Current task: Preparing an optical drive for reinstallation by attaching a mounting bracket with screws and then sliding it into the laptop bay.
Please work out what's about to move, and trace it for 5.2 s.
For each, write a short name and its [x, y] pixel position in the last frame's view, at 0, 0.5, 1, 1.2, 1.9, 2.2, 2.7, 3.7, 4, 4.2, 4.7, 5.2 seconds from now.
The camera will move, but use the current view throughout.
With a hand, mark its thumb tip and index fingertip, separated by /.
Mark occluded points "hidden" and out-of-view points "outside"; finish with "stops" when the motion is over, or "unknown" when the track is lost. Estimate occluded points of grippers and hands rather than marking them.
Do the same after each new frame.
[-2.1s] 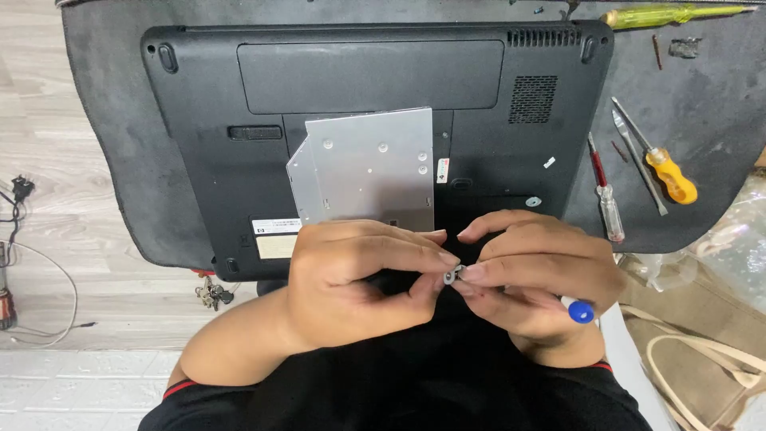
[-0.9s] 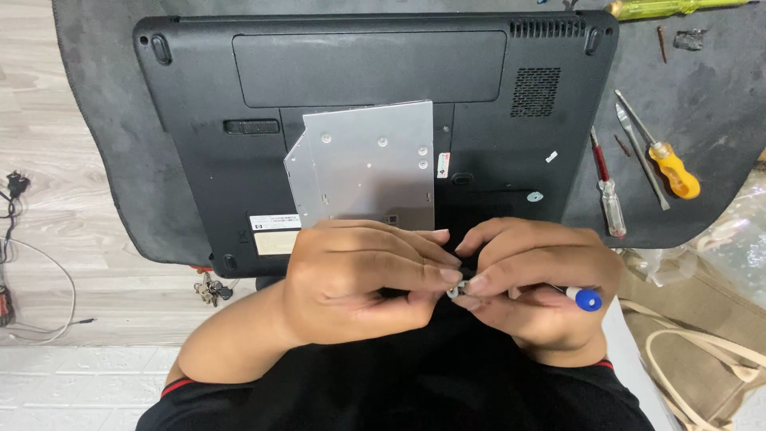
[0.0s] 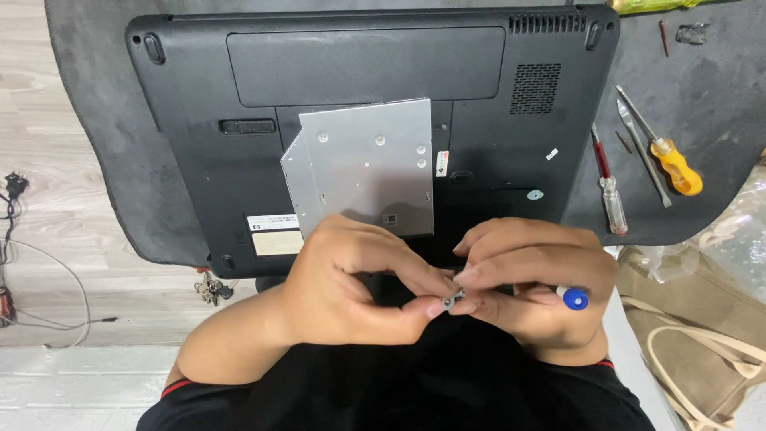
small metal mounting bracket: [452, 299] [448, 273] [451, 230] [447, 205] [442, 178] [443, 182] [429, 162] [426, 161] [428, 166] [434, 172] [437, 187] [443, 191]
black and white precision screwdriver with blue cap: [563, 292] [581, 307] [568, 261] [565, 245] [490, 247] [476, 240] [630, 201] [525, 203] [521, 196] [542, 189] [522, 172] [522, 172]
left hand: [450, 302]/[450, 293] [439, 297]/[458, 265] [428, 235]/[452, 218] [425, 210]/[440, 188] [424, 190]/[437, 168] [424, 192]/[437, 170] [419, 170]/[429, 153] [419, 170]/[424, 151] [418, 173]/[426, 156] [417, 176]/[425, 160] [427, 189]/[425, 179] [426, 197]/[431, 187]
right hand: [454, 306]/[471, 277] [487, 275]/[469, 263] [454, 233]/[474, 219] [459, 219]/[482, 196] [508, 315]/[485, 273] [483, 313]/[470, 259] [707, 224]/[657, 215] [467, 209]/[474, 218] [466, 212]/[472, 217] [489, 212]/[489, 209] [464, 187]/[463, 186] [457, 191]/[462, 185]

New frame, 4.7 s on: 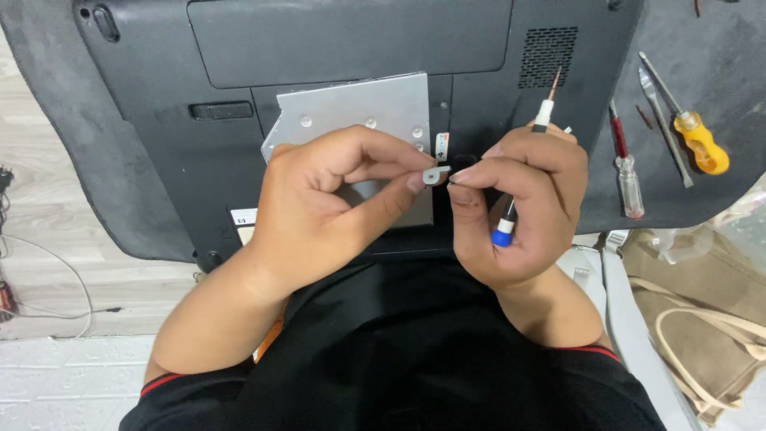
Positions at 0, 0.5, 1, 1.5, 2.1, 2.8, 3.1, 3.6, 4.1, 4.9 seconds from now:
small metal mounting bracket: [434, 175] [441, 180] [439, 184] [453, 225] [455, 254] [450, 249] [451, 248] [445, 275] [445, 281] [446, 282]
black and white precision screwdriver with blue cap: [530, 156] [531, 156] [529, 150] [531, 179] [522, 194] [526, 211] [526, 205] [497, 222] [498, 233] [484, 239]
left hand: [423, 178]/[420, 167] [422, 187]/[427, 175] [419, 188]/[426, 181] [426, 215]/[445, 217] [434, 247]/[448, 239] [436, 234]/[434, 235] [439, 243]/[438, 234] [433, 275]/[433, 268] [426, 278]/[435, 273] [422, 294]/[431, 283]
right hand: [465, 174]/[464, 173] [457, 179]/[463, 172] [454, 181]/[479, 169] [463, 231]/[470, 215] [474, 241]/[472, 243] [456, 248]/[463, 235] [456, 250]/[465, 235] [459, 287]/[465, 263] [464, 299]/[462, 277] [463, 306]/[458, 285]

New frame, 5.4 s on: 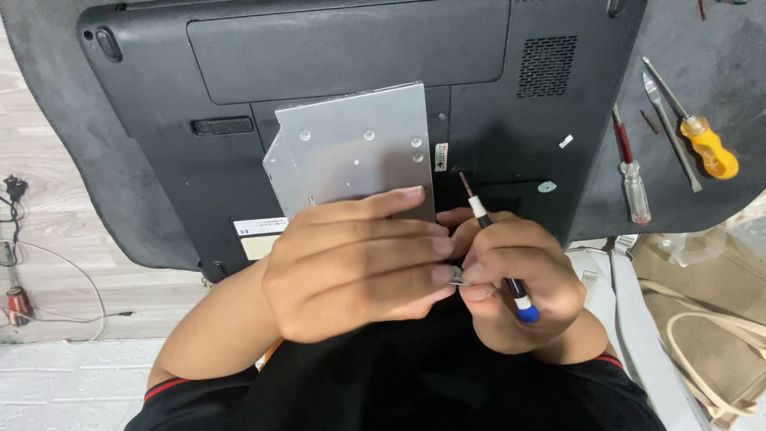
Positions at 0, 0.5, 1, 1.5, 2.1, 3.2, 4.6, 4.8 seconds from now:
silver optical drive: [354, 163] [354, 163] [354, 163] [354, 163] [362, 176] [333, 251] [387, 270] [385, 281]
small metal mounting bracket: [457, 277] [454, 281] [441, 313] [435, 298] [410, 250] [470, 225] [471, 318] [475, 385]
black and white precision screwdriver with blue cap: [494, 239] [518, 247] [511, 246] [501, 250] [467, 222] [538, 198] [582, 294] [591, 350]
left hand: [447, 298]/[444, 278] [410, 302]/[442, 279] [410, 320]/[431, 317] [414, 319]/[424, 315] [378, 215]/[274, 142] [351, 303]/[369, 291] [304, 272]/[313, 215] [303, 238]/[323, 174]
right hand: [471, 289]/[474, 270] [464, 290]/[467, 286] [488, 312]/[468, 279] [454, 289]/[446, 276] [433, 240]/[425, 241] [493, 216]/[485, 221] [516, 323]/[517, 306] [520, 396]/[512, 374]

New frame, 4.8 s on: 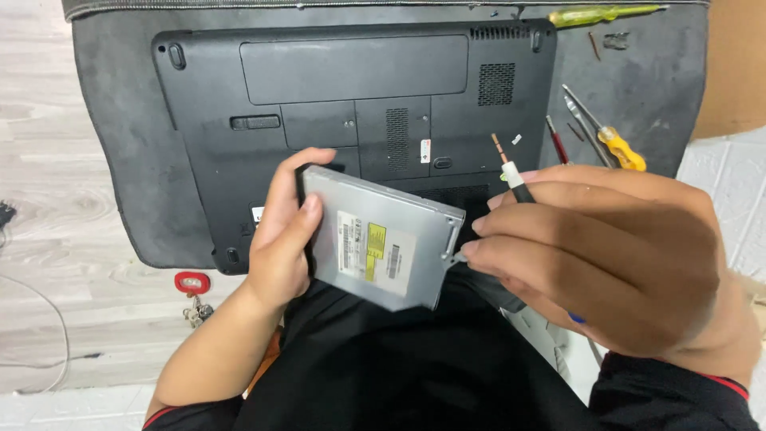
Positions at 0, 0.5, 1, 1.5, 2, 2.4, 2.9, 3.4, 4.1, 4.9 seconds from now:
silver optical drive: [381, 239] [359, 274] [366, 269] [375, 239] [378, 290] [413, 256] [385, 240] [376, 236] [375, 231] [386, 226]
small metal mounting bracket: [458, 257] [439, 345] [419, 307] [422, 263] [438, 300] [455, 338] [419, 286] [398, 274] [396, 268] [404, 266]
black and white precision screwdriver with blue cap: [530, 210] [493, 252] [462, 224] [472, 187] [431, 222] [500, 233] [475, 233] [457, 227] [447, 229] [475, 230]
left hand: [316, 197]/[329, 156] [355, 210]/[395, 173] [367, 224]/[424, 171] [401, 196]/[442, 160] [374, 303]/[445, 203] [413, 245]/[379, 228] [359, 211]/[324, 232] [365, 265]/[329, 246] [382, 278]/[384, 278] [374, 277]/[385, 275]
right hand: [490, 256]/[483, 244] [507, 334]/[463, 319] [441, 262]/[440, 285] [465, 221]/[438, 249] [439, 300]/[413, 310] [487, 291]/[469, 306] [460, 271]/[445, 278] [434, 268]/[420, 263] [421, 283]/[411, 260] [434, 279]/[429, 271]

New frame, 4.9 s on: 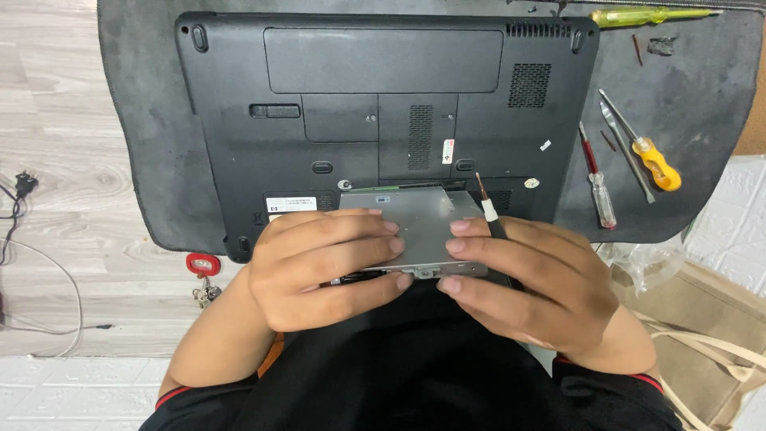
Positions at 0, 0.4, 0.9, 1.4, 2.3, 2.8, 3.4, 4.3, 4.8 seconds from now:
small metal mounting bracket: [423, 273] [421, 272] [424, 275] [420, 275] [424, 277] [426, 276] [417, 299] [430, 276] [421, 275]
black and white precision screwdriver with blue cap: [500, 241] [501, 248] [492, 230] [480, 218] [474, 225] [481, 211] [492, 249] [477, 213] [472, 217]
left hand: [392, 282]/[403, 280] [390, 280]/[404, 282] [401, 283]/[404, 283] [399, 285]/[404, 283] [390, 283]/[406, 281] [390, 287]/[395, 277] [411, 299]/[409, 277] [408, 291]/[404, 264] [400, 291]/[409, 260]
right hand: [452, 287]/[448, 279] [467, 297]/[439, 279] [445, 288]/[444, 267] [435, 279]/[442, 268] [435, 278]/[435, 273] [447, 272]/[446, 266] [458, 311]/[436, 284] [458, 277]/[452, 272] [449, 276]/[448, 269]

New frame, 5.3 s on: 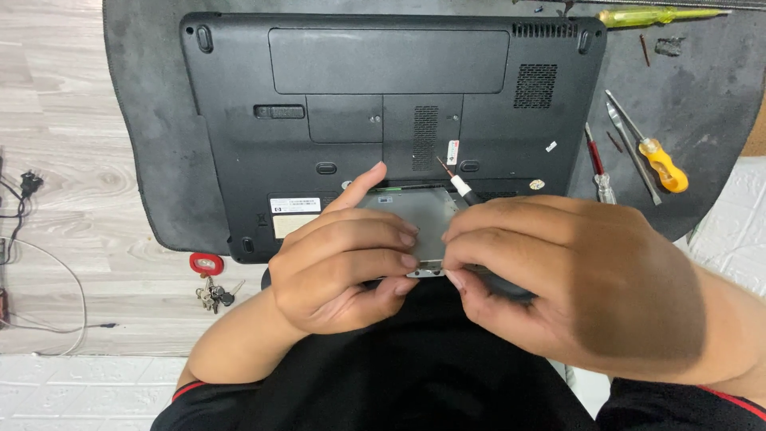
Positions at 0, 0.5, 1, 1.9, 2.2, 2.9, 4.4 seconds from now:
black and white precision screwdriver with blue cap: [478, 206] [491, 217] [490, 224] [495, 257] [493, 267] [512, 271] [496, 239]
right hand: [458, 269]/[462, 271] [461, 279]/[452, 269] [458, 291]/[454, 264] [476, 319]/[442, 275] [474, 317]/[440, 280] [469, 275]/[446, 275] [453, 292]/[447, 277]

